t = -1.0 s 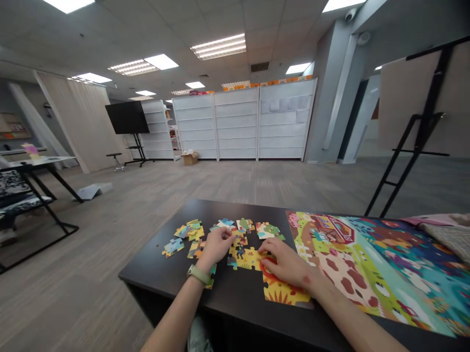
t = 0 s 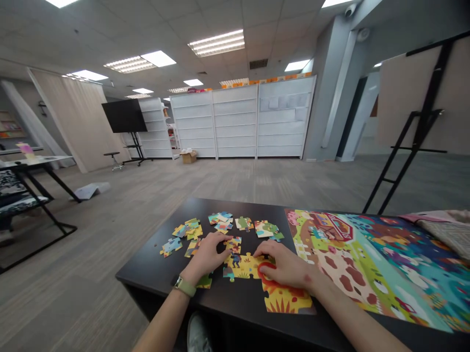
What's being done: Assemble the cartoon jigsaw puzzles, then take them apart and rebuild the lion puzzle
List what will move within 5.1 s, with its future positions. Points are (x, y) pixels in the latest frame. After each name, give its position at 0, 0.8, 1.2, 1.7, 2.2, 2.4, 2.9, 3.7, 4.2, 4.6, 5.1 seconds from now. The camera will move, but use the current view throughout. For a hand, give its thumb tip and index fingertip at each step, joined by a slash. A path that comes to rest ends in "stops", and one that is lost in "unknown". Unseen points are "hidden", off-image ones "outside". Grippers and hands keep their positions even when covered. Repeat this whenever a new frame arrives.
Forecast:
green and white puzzle piece: (243, 224) (243, 224) (243, 224) (243, 224) (243, 224) (243, 224) (243, 224) (243, 224) (243, 224) (238, 220) (222, 220)
left hand: (230, 250)/(234, 239) (222, 251)/(230, 234) (223, 244)/(232, 235) (231, 252)/(232, 252) (231, 253)/(235, 250) (230, 252)/(236, 252) (233, 252)/(234, 251) (234, 255)/(235, 256) (233, 232)/(235, 226) (245, 229)/(248, 218) (227, 226)/(229, 217)
right hand: (264, 268)/(255, 260) (264, 269)/(255, 259) (264, 269)/(255, 260) (264, 269)/(256, 261) (263, 268)/(255, 260) (262, 267)/(255, 259) (262, 267)/(255, 259) (263, 268)/(255, 259) (276, 247)/(266, 240) (280, 241)/(270, 233) (280, 237)/(276, 237)

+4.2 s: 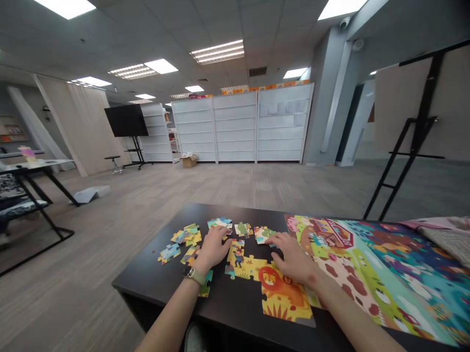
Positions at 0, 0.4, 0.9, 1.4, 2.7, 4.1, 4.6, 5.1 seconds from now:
leopard head puzzle piece: (249, 230) (244, 228) (242, 228) (233, 236) (211, 257) (214, 249) stops
green and teal puzzle piece: (206, 285) (206, 285) (206, 285) (206, 285) hidden hidden hidden outside
green and white puzzle piece: (242, 230) (237, 226) (221, 226) (203, 227) stops
left hand: (232, 238)/(234, 232) (244, 235)/(247, 224) (226, 232)/(227, 223) (236, 237)/(232, 241) (207, 266)/(218, 256) unknown
right hand: (275, 255)/(265, 247) (279, 248)/(269, 240) (279, 244)/(275, 243) (258, 291)/(252, 276) (258, 288)/(251, 271) (262, 292)/(251, 276) unknown

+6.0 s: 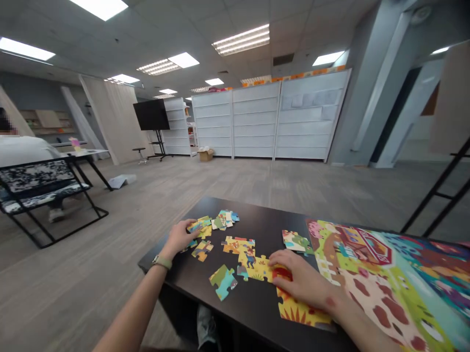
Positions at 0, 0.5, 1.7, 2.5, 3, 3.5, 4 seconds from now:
yellow, blue and gray puzzle piece: (195, 227) (225, 263) (221, 265) (228, 265) (235, 266) stops
left hand: (198, 231)/(197, 223) (221, 269)/(227, 254) (219, 275)/(226, 261) (231, 272)/(233, 262) (229, 271)/(238, 264) (235, 283)/(241, 265) (237, 293)/(238, 263)

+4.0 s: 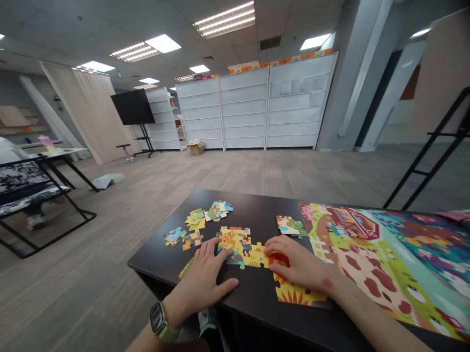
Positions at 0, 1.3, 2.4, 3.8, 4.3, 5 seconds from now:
green and teal puzzle piece: (185, 271) (185, 271) (193, 277) hidden (160, 253) (160, 253)
yellow, blue and gray puzzle piece: (234, 256) (223, 253) (215, 257) stops
crocodile puzzle piece: (289, 225) (289, 225) (289, 225) (289, 225) (287, 226) (280, 222)
left hand: (234, 281)/(234, 252) (222, 256)/(227, 236) (207, 281)/(204, 256) (194, 244)/(194, 228) (198, 232)/(198, 228) (248, 242)/(252, 238)
right hand: (272, 265)/(266, 258) (273, 266)/(267, 259) (273, 266)/(266, 259) (273, 265)/(266, 257) (290, 236)/(281, 228) (291, 224)/(288, 227)

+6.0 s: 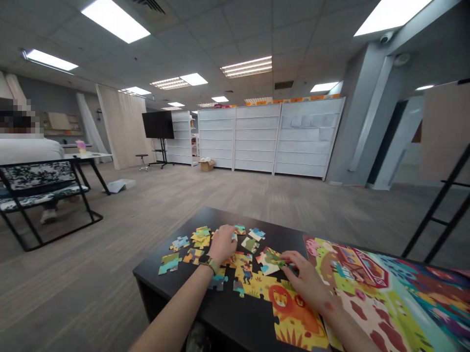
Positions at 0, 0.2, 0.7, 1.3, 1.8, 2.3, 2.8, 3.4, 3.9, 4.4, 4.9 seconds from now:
teal rock puzzle piece: (202, 233) (202, 233) (202, 233) (206, 231) (200, 232) (197, 231) (222, 264) (228, 279) (226, 280) (220, 278) (226, 276)
crocodile puzzle piece: (269, 260) (271, 261) (270, 261) (283, 251) stops
light blue puzzle piece: (239, 230) (219, 235) stops
left hand: (236, 242)/(240, 233) (225, 242)/(227, 235) (236, 245)/(238, 242) (205, 238)/(208, 230) (193, 240)/(195, 225) (193, 231)/(190, 226) (219, 255)/(220, 248) (229, 267)/(233, 264) (207, 291)/(216, 268) (224, 292)/(225, 265) (227, 290)/(233, 270)
right hand: (285, 265)/(279, 262) (285, 265)/(279, 263) (279, 270)/(271, 265) (288, 265)/(284, 254) stops

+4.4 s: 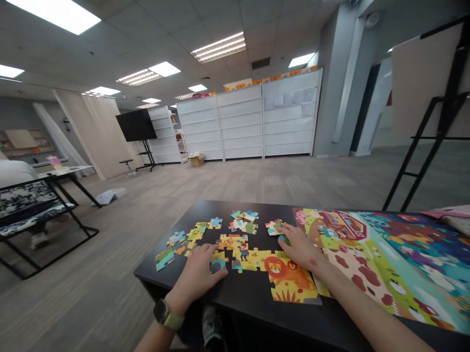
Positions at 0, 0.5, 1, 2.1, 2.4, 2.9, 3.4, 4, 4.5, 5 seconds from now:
yellow, blue and gray puzzle piece: hidden hidden hidden (208, 288) (214, 296) (209, 286) (208, 259) (212, 257) stops
leopard body puzzle piece: (187, 249) (187, 249) (187, 249) (187, 249) (187, 249) (187, 249) (187, 249) (187, 249) (186, 250) (191, 259)
left hand: (224, 272)/(223, 249) (226, 270)/(230, 252) (229, 262)/(231, 258) (201, 263)/(207, 249) (217, 296)/(215, 278) (213, 293)/(217, 273) (214, 265)/(218, 260) (216, 263)/(220, 256) (187, 252)/(191, 244) (192, 264)/(196, 246)

